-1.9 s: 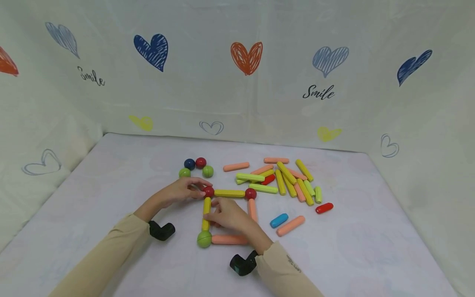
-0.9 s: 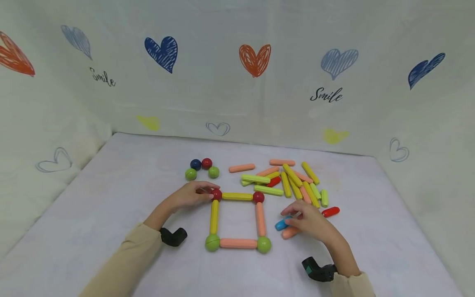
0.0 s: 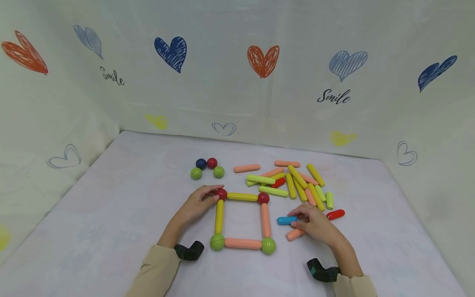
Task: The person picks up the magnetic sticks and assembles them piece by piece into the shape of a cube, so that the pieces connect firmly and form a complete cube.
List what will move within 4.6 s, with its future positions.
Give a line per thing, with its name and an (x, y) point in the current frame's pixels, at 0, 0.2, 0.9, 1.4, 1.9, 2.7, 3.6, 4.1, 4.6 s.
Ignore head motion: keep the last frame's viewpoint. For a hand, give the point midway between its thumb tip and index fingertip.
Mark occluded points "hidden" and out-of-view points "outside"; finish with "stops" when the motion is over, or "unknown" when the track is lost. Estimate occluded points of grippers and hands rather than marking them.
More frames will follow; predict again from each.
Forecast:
short blue magnetic stick: (287, 220) (287, 219) (256, 200) (234, 204) (231, 202) stops
long peach magnetic stick: (296, 233) (296, 233) (296, 233) (296, 233) (296, 233) (296, 233) (300, 230) (300, 230) (284, 219)
right hand: (289, 222) (289, 221) (258, 206) (235, 209) (230, 207) (250, 211) (297, 237) (298, 237) (279, 225)

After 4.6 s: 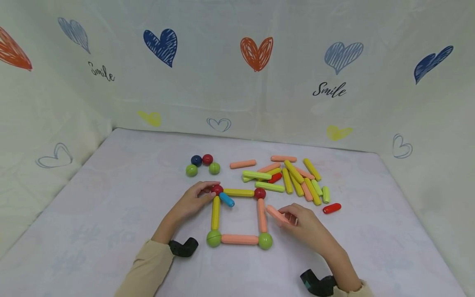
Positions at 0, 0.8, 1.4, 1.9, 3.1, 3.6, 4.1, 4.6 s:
square frame of magnetic sticks and balls: (238, 192) (239, 192) (241, 194) (249, 194) (254, 194) stops
short blue magnetic stick: (226, 200) (226, 200) (230, 202) (237, 203) (244, 201) stops
long peach magnetic stick: (279, 216) (244, 215) (247, 219) (254, 220) (265, 221) stops
long lime magnetic stick: (269, 186) (269, 186) (269, 186) (269, 186) (269, 186) (272, 183) (274, 191) (238, 217)
left hand: (215, 190) (215, 190) (217, 191) (225, 192) (226, 204) stops
right hand: (276, 222) (241, 220) (242, 223) (249, 222) (276, 189) (280, 188) (268, 200) (231, 226)

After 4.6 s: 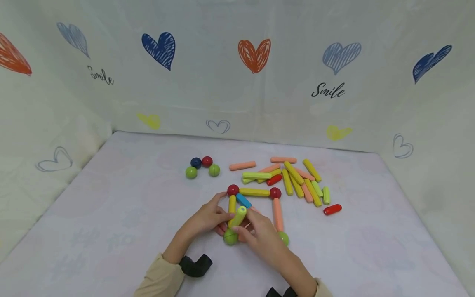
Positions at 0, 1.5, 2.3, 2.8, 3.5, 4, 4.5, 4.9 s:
long lime magnetic stick: (237, 219) (230, 226) (230, 226) (230, 225) (231, 229) stops
green magnetic ball: (191, 172) (191, 173) (199, 161) (222, 195) (230, 216) (228, 217) (230, 214) (232, 216)
left hand: (228, 206) (190, 171) (200, 161) (219, 198) (229, 219) (226, 219) (228, 217) (231, 217)
right hand: (230, 228) (225, 238) (225, 238) (225, 237) (225, 234) (235, 222) (265, 177) (261, 177)

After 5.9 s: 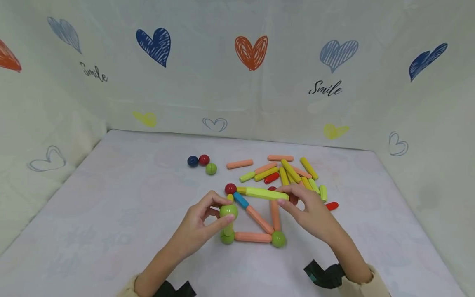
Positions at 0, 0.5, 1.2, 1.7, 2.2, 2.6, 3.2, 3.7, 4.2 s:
long lime magnetic stick: (266, 194) (265, 214) (257, 214) stops
green magnetic ball: (211, 169) (211, 169) (211, 169) (211, 169) (211, 169) (215, 174) (247, 166) (299, 205) (291, 216)
left hand: (231, 212) (235, 211) (241, 216) (238, 218) (237, 219) (237, 219) (240, 218) stops
right hand: (275, 200) (272, 220) (272, 196) (225, 167) (205, 173) (209, 176) (244, 168) (296, 204) (290, 218)

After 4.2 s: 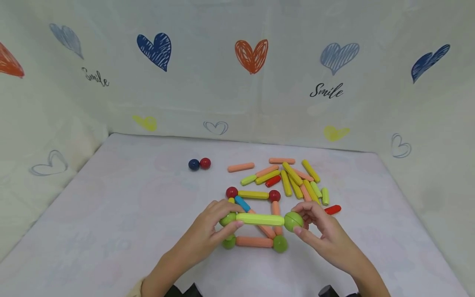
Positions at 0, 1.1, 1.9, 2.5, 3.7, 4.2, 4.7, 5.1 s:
square frame of magnetic sticks and balls: (253, 195) (253, 195) (253, 195) (253, 195) (247, 197) (240, 200) (237, 203) (238, 204)
green magnetic ball: (228, 219) (229, 219) (229, 219) (229, 218) (228, 209) (218, 211) stops
long lime magnetic stick: (260, 219) (261, 221) (262, 219) (261, 219) (259, 211) (250, 213) stops
green magnetic ball: (293, 221) (294, 224) (296, 223) (294, 222) (290, 219) (280, 221) stops
long yellow magnetic stick: (292, 173) (292, 173) (295, 177) (298, 203) (282, 229) (274, 231) stops
left hand: (243, 222) (245, 222) (246, 221) (246, 220) (241, 213) (232, 214) stops
right hand: (292, 222) (296, 172) (296, 181) (294, 209) (275, 234) (279, 213) (273, 186) (274, 182)

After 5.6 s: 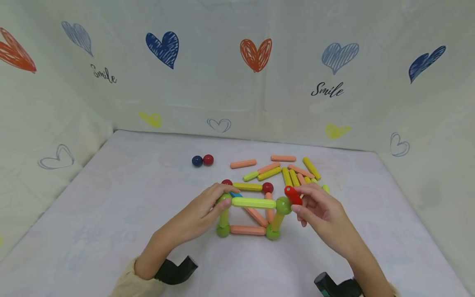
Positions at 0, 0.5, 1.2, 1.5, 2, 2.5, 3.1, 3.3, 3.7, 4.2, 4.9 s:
short red magnetic stick: (293, 196) (242, 223) (237, 215) stops
long yellow magnetic stick: (286, 177) (286, 177) (286, 177) (286, 177) (286, 177) (287, 180) (283, 176) (283, 175) (294, 185) (271, 234) (256, 232)
right hand: (290, 202) (239, 231) (237, 221) (252, 228) (301, 186) (287, 176) (282, 184) (282, 183) (290, 186) (267, 242) (251, 235)

